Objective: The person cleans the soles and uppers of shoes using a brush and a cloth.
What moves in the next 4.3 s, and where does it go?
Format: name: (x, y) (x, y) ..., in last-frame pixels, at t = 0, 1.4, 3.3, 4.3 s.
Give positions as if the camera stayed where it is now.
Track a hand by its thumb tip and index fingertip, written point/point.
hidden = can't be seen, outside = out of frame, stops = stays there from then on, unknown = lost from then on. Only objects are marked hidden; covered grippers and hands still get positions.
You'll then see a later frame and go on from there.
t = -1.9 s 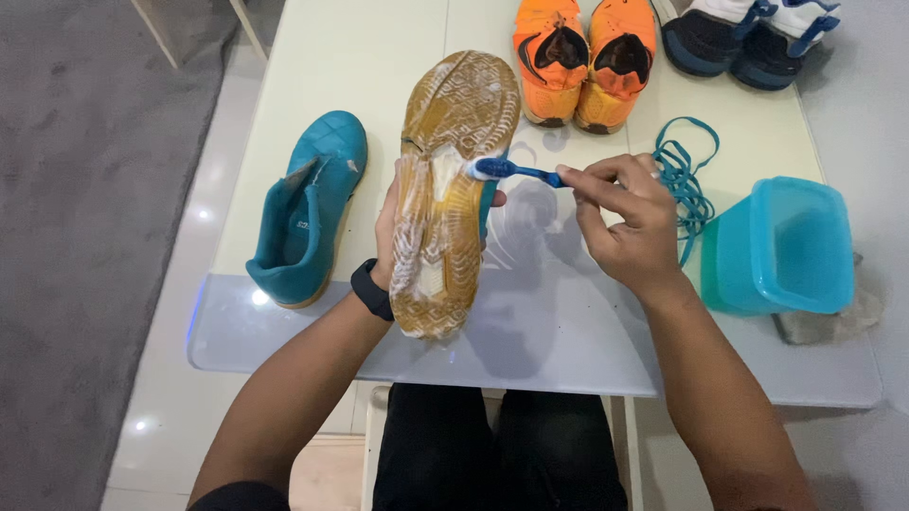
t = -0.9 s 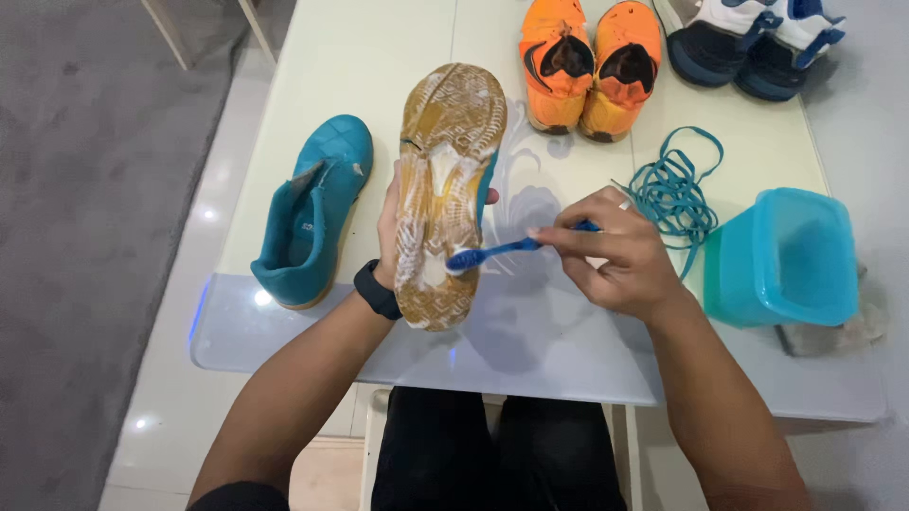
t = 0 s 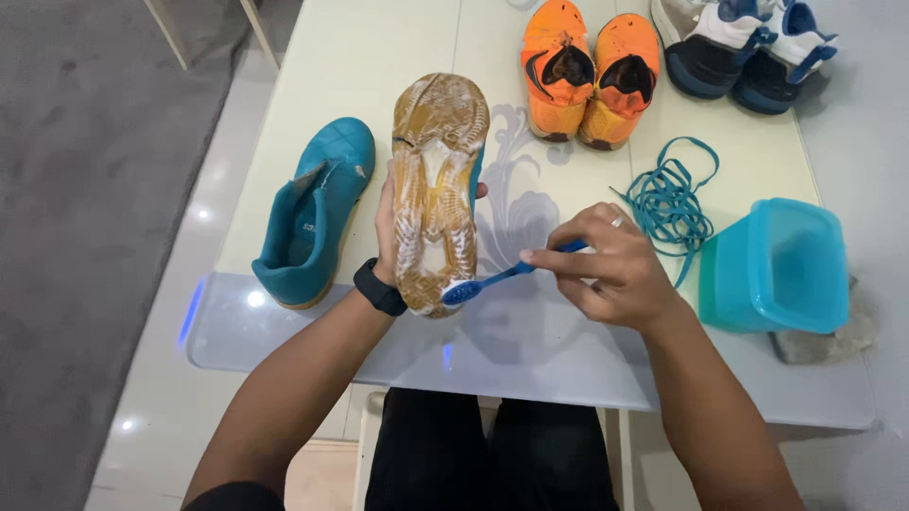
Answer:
teal shoe with gum sole: (438, 194) (465, 202) (470, 201) (491, 236)
blue toothbrush: (513, 271) outside (831, 305) (831, 305)
grey cloth: (831, 336) (831, 336) outside (508, 231)
left hand: (387, 173)/(463, 165) (420, 180)/(484, 171) (427, 172)/(496, 173) (481, 211)/(513, 218)
right hand: (550, 269)/(528, 268) outside (871, 428)/(903, 421) (504, 285)/(514, 217)

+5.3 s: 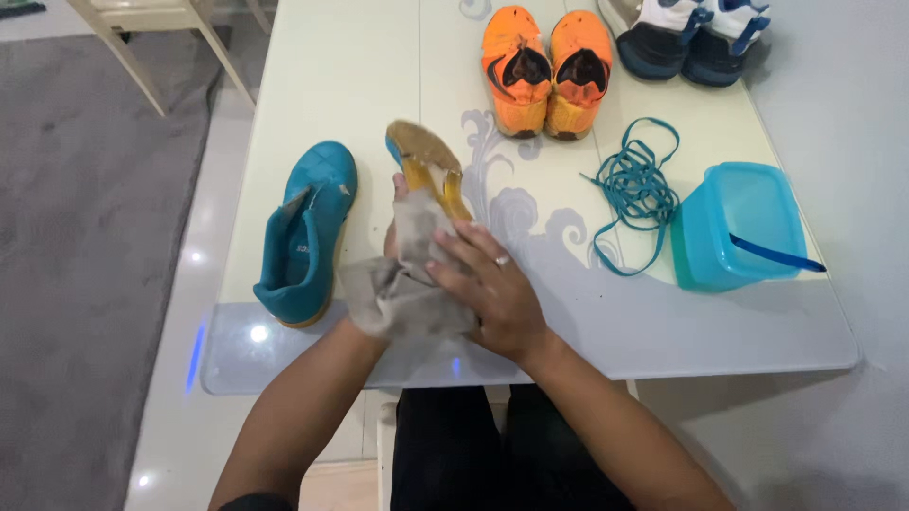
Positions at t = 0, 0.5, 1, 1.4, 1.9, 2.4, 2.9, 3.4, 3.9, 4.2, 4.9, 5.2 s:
teal shoe with gum sole: (430, 199) (442, 231) (436, 209) (415, 212) (457, 207) (449, 208) (484, 252) (483, 265) (466, 240) (465, 237) (464, 213) (474, 207)
grey cloth: (408, 281) (442, 212) (457, 259) (454, 253) (469, 251) (503, 270) (500, 153) (478, 183) (474, 239) (470, 232) (469, 291) (474, 306)
left hand: (396, 199)/(460, 216) (401, 190)/(463, 202) (401, 195)/(456, 188) (384, 203)/(438, 185) (436, 208)/(453, 185) (441, 233)/(452, 193) (465, 238)/(502, 211) (477, 248)/(506, 233) (439, 218)/(479, 214) (422, 201)/(475, 199) (430, 203)/(491, 202) (432, 206)/(490, 208)
right hand: (429, 328)/(418, 276) (460, 216)/(467, 197) (475, 286)/(472, 234) (477, 279)/(490, 246) (474, 277)/(491, 232) (534, 300)/(532, 265) (515, 172)/(514, 150) (482, 203)/(469, 173) (476, 282)/(465, 221) (482, 266)/(465, 211) (462, 330)/(474, 284) (470, 334)/(477, 299)

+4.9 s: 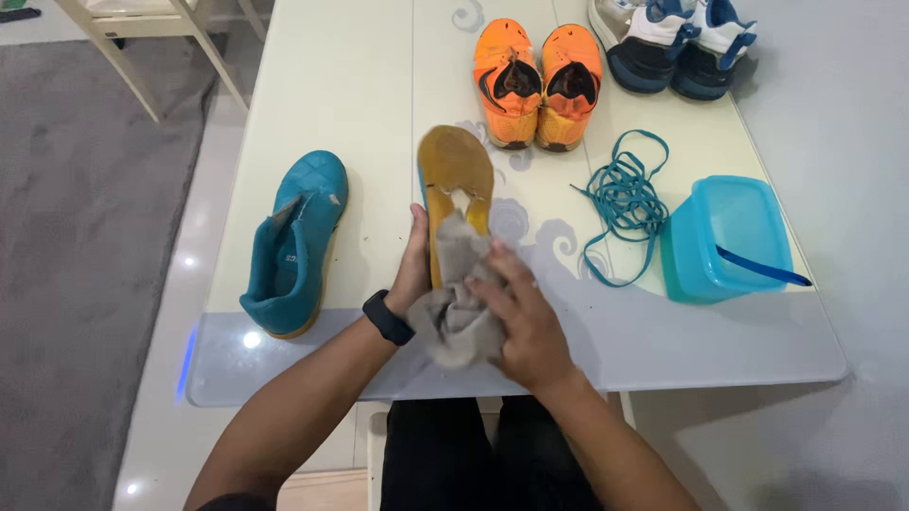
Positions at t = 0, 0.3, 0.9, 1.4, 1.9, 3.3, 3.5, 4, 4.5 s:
teal shoe with gum sole: (454, 220) (465, 214) (436, 191) (430, 222) (424, 208) (476, 272) (495, 260) (484, 236) (454, 222)
grey cloth: (459, 298) (464, 314) (423, 257) (487, 271) (473, 231) (450, 207) (483, 186) (554, 148) (451, 201)
left hand: (420, 210)/(482, 209) (422, 212)/(481, 214) (413, 208)/(454, 204) (392, 207)/(441, 193) (393, 204)/(409, 194) (483, 252)/(496, 222) (480, 271)/(498, 232) (463, 260)/(490, 223) (429, 207)/(481, 210)
right hand: (452, 338)/(464, 292) (459, 342)/(466, 307) (428, 294)/(440, 260) (492, 289)/(495, 260) (479, 243)/(488, 237) (452, 245)/(455, 211) (485, 188)/(481, 173) (551, 162)/(559, 162) (482, 252)/(454, 182)

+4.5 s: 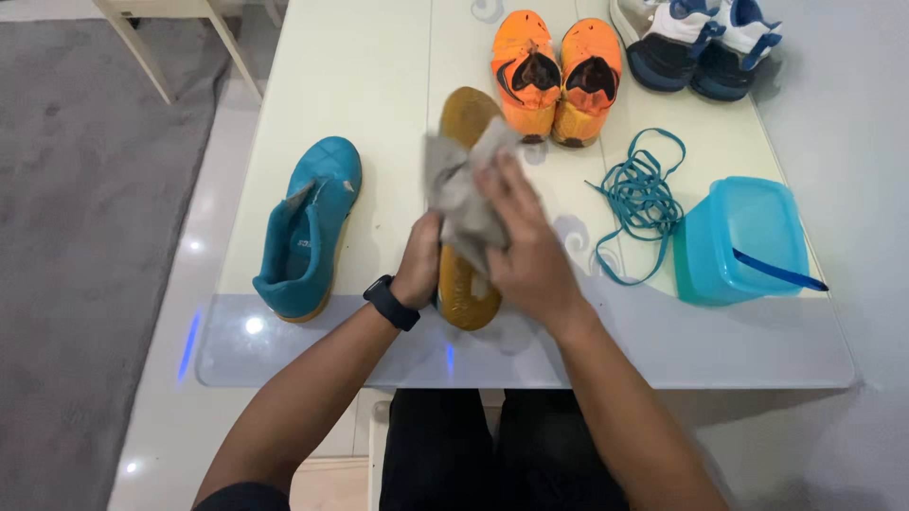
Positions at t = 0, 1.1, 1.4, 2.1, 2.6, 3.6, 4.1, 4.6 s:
teal shoe with gum sole: (469, 213) (433, 179) (466, 213) (485, 258) (489, 255) (484, 245) (483, 233) (440, 186)
grey cloth: (467, 192) (443, 251) (453, 198) (477, 179) (506, 195) (489, 183) (514, 166) (445, 245)
left hand: (444, 197)/(495, 202) (387, 180)/(460, 175) (410, 208)/(486, 203) (458, 235)/(487, 213) (468, 229)/(506, 234) (470, 234)/(498, 217) (467, 227)/(496, 211) (414, 186)/(467, 190)
right hand: (496, 244)/(471, 172) (445, 289)/(454, 217) (451, 241)/(465, 170) (496, 194)/(487, 143) (527, 204)/(513, 171) (504, 194)/(509, 167) (524, 171)/(514, 145) (450, 283)/(438, 245)

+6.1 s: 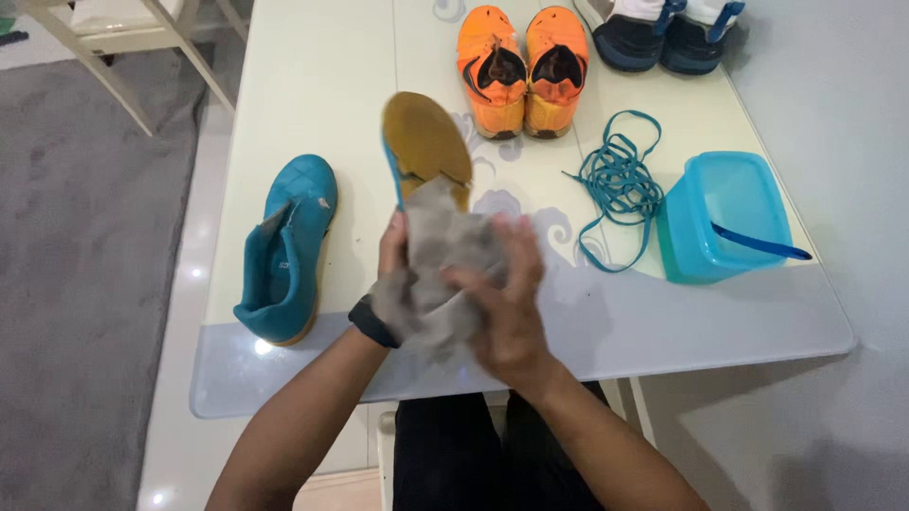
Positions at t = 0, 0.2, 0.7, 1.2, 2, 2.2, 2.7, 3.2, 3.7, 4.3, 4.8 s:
teal shoe with gum sole: (429, 177) (473, 229) (454, 210) (409, 208) (436, 206) (439, 205) (470, 211) (495, 238) (517, 223) (565, 223) (572, 215)
grey cloth: (440, 270) (605, 160) (457, 239) (493, 349) (726, 288) (789, 271) stops
left hand: (402, 214)/(441, 199) (449, 236)/(477, 207) (424, 225)/(441, 194) (363, 202)/(416, 194) (420, 212)/(413, 175) (441, 227)/(416, 179) (481, 248)/(442, 190) (491, 264)/(489, 222) (470, 246)/(457, 206) (483, 254)/(474, 219) (344, 216)/(268, 167)
right hand: (476, 317)/(449, 278) (644, 193)/(678, 155) (481, 277)/(471, 239) (515, 373)/(504, 346) unknown

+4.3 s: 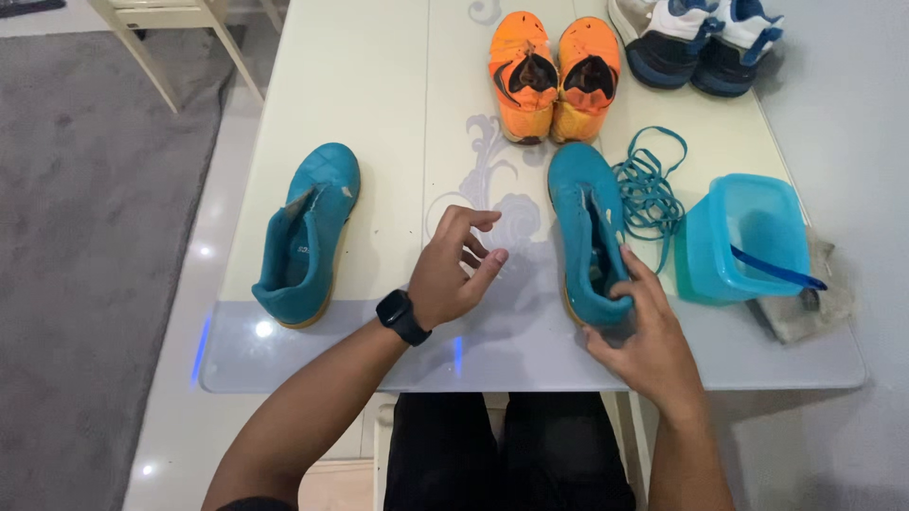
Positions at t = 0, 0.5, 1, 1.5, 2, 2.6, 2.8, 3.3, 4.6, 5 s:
teal shoe with gum sole and scuff: (307, 233) (307, 233) (380, 187) (472, 167) (484, 177) (475, 185) (482, 184) (478, 182) (475, 179) (465, 173)
blue toothbrush: (775, 268) (775, 268) (775, 268) (775, 268) (775, 268) (775, 268) (775, 268) (775, 268) (771, 276) (783, 285)
left hand: (505, 259)/(499, 223) (373, 209)/(305, 155) (392, 217)/(337, 159) (452, 202)/(454, 162) (470, 226)/(448, 173) (448, 208)/(483, 178) (478, 239)/(470, 179) (485, 239)/(458, 189) (434, 211)/(481, 195) (421, 207)/(467, 181)
right hand: (589, 340)/(613, 309) (597, 334)/(658, 277) (623, 327)/(664, 299) (462, 266)/(506, 174) (510, 242)/(533, 180) (491, 265)/(511, 199) (519, 268)/(558, 190) (821, 279)/(873, 267) (793, 281)/(800, 270) (845, 288)/(813, 283)

